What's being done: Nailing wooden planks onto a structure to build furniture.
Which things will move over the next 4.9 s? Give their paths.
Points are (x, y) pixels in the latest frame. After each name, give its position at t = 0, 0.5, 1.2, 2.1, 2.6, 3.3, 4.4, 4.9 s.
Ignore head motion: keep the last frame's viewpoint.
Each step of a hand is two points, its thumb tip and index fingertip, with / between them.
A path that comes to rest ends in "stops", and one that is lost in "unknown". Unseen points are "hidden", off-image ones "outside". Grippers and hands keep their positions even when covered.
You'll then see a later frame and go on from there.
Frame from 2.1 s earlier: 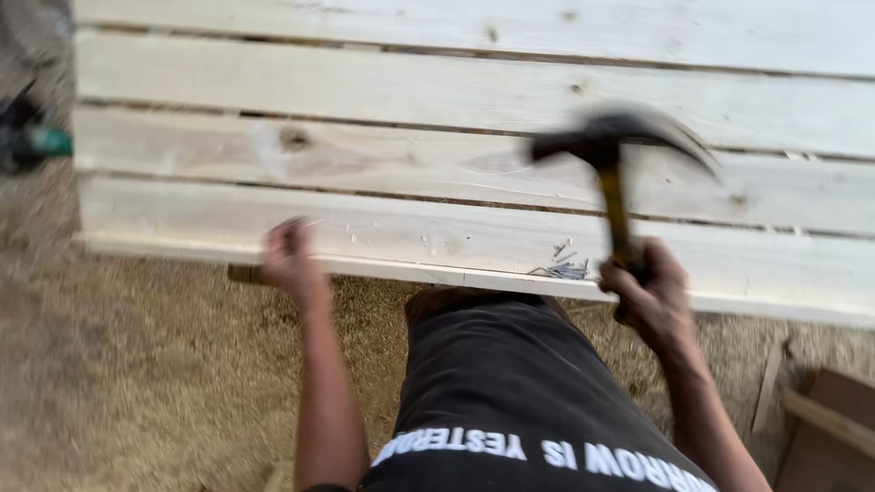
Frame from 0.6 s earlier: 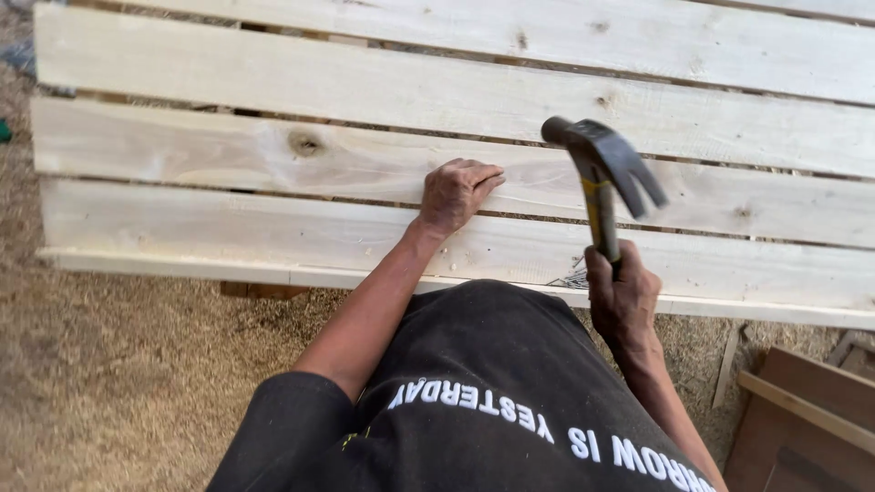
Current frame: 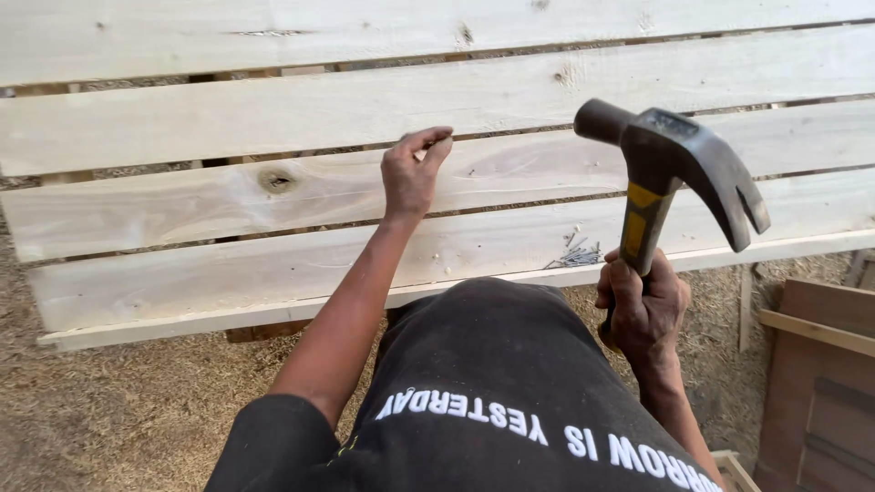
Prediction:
claw hammer with yellow and black handle: (643, 225) (658, 218) (643, 209) (567, 153) (733, 217) (704, 244) hidden hidden
small steel nail: (450, 134) (467, 123) (488, 109) (489, 111) (458, 118) stops
left hand: (444, 142)/(446, 129) (412, 153)/(419, 155) (486, 107)/(482, 106) (483, 107)/(480, 101) (573, 244)/(571, 224) (538, 227)/(535, 232) unknown
right hand: (619, 262)/(609, 261) (629, 260)/(619, 258) (620, 244)/(609, 243) (561, 194)/(573, 208) (712, 245)/(695, 263) (694, 273)/(680, 281) unknown

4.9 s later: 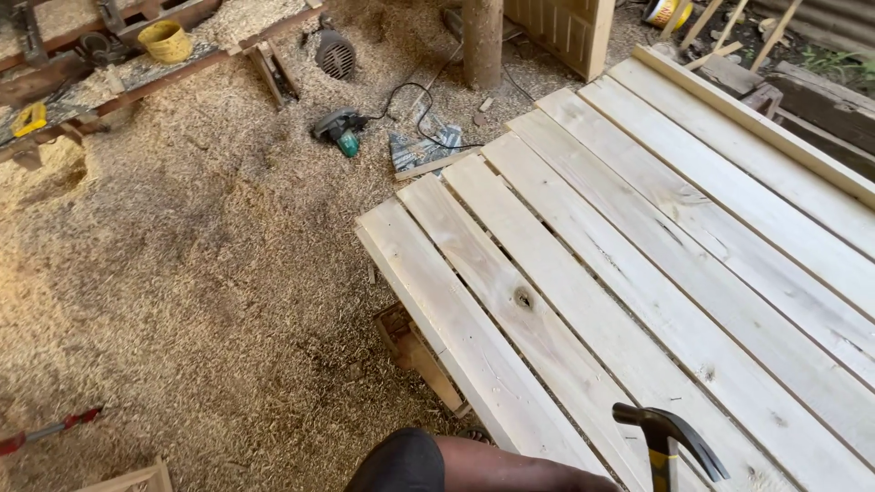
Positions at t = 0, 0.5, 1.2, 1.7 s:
small steel nail: hidden hidden (740, 381) (764, 390)

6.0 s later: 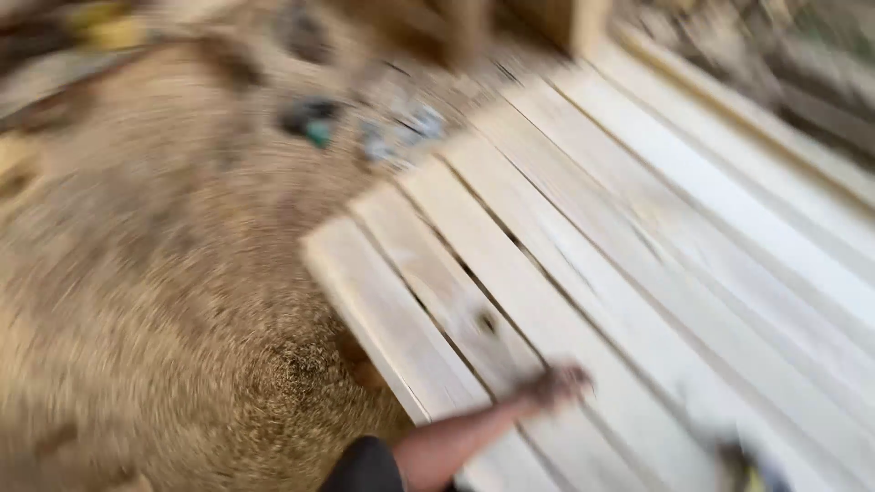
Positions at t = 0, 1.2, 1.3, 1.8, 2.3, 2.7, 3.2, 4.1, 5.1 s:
claw hammer with yellow and black handle: (745, 471) (777, 464) (800, 445) (782, 398) (811, 439) (719, 413) (755, 433) (803, 447) (810, 343)
small steel nail: hidden hidden hidden hidden hidden hidden (721, 454) (751, 359) (737, 287)
left hand: (592, 390)/(588, 390) (716, 334)/(712, 330) (717, 335)/(713, 330) (721, 335)/(717, 330) (704, 320)/(703, 324) (730, 420)/(718, 438) (703, 449)/(703, 464) (735, 363)/(730, 362) (723, 291)/(722, 288)
right hand: outside/(685, 488) (760, 486)/outside (779, 466)/(771, 467) (766, 419)/(770, 430) (769, 450)/(772, 461) (693, 457)/(710, 450) (716, 453)/(738, 461) (762, 452)/(759, 455) (799, 372)/(800, 366)

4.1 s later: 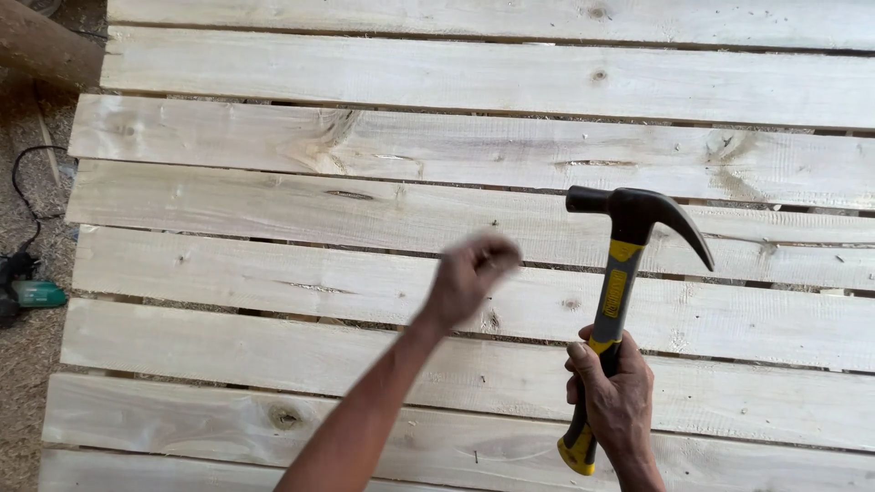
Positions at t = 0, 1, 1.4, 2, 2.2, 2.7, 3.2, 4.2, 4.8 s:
claw hammer with yellow and black handle: (611, 307) (570, 196) (579, 316) (556, 320) (558, 322) (593, 310) (645, 310) (628, 159) (561, 105)
small steel nail: (517, 257) (502, 148) (506, 167) stops
small steel nail: hidden hidden hidden hidden hidden (558, 363) (485, 238) (524, 84) (512, 89)
left hand: (516, 259)/(515, 256) (499, 156)/(499, 149) (530, 321)/(559, 331) (529, 327)/(554, 359) (531, 334)/(569, 362) (555, 370)/(559, 358) (487, 249)/(486, 230) (522, 83)/(522, 80) (510, 94)/(511, 89)
right hand: (573, 342)/(579, 337) (566, 244)/(575, 223) (545, 363)/(554, 348) (539, 377)/(548, 360) (544, 369)/(553, 355) (568, 359)/(579, 346) (601, 353)/(608, 346) (609, 214)/(616, 200) (556, 163)/(576, 133)

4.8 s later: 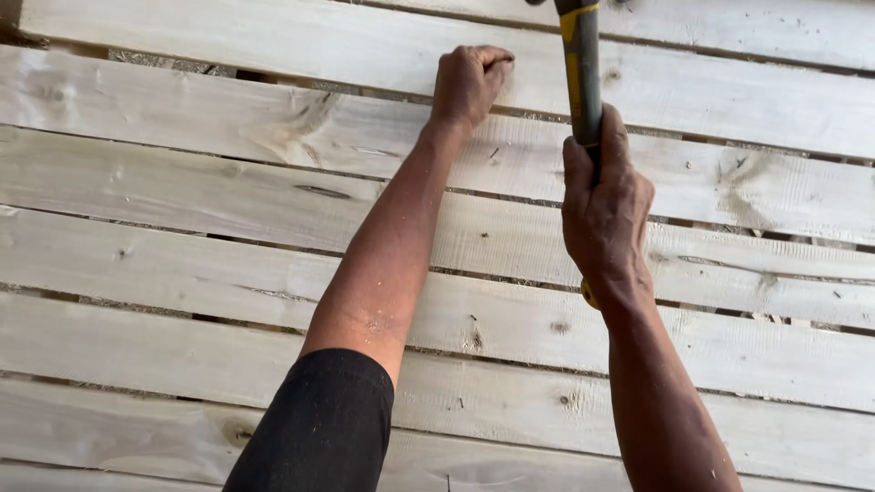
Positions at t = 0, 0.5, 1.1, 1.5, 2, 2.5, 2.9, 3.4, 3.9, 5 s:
claw hammer with yellow and black handle: (584, 89) outside outside outside outside outside outside outside (577, 462) outside
left hand: (509, 66)/(509, 61) (457, 231)/(455, 223) (432, 471)/(428, 389) (447, 441)/(440, 360) (453, 434)/(442, 356) (441, 436)/(425, 353) (424, 435)/(408, 355) (419, 444)/(403, 360) (425, 449)/(405, 363) (383, 414)/(379, 320)
right hand: (574, 157)/(596, 123) outside/(705, 481) outside outside outside outside outside outside outside outside

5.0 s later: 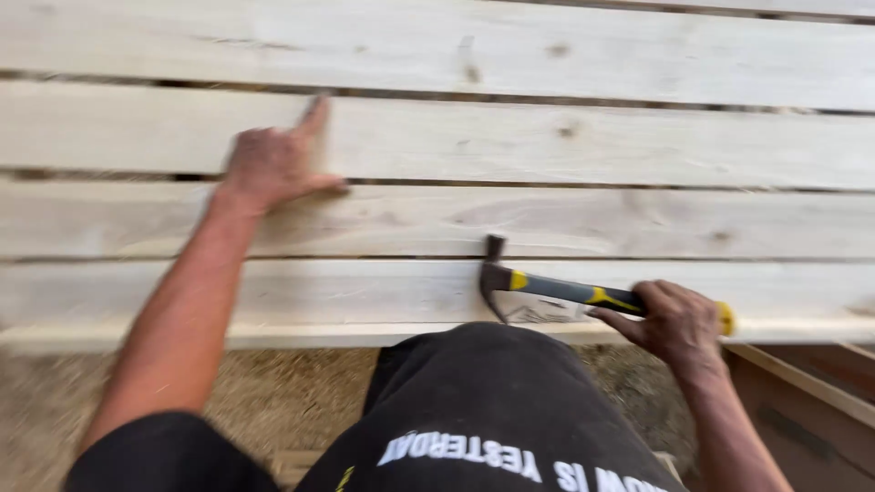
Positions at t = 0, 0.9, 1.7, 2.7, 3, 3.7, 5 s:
claw hammer with yellow and black handle: (574, 292) (579, 235) (595, 254) (764, 267) (598, 184) (479, 171) (551, 109)
left hand: (350, 201)/(321, 96) (358, 195)/(329, 100) (353, 191)/(322, 101) (354, 206)/(328, 116) (332, 221)/(315, 133) (353, 209)/(329, 118) (347, 203)/(315, 112)
right hand: (598, 319)/(640, 307) (589, 279)/(593, 290) (598, 296)/(599, 304) (677, 327)/(605, 276) (550, 243)/(563, 248) (464, 182)/(461, 167) (511, 114)/(512, 101)

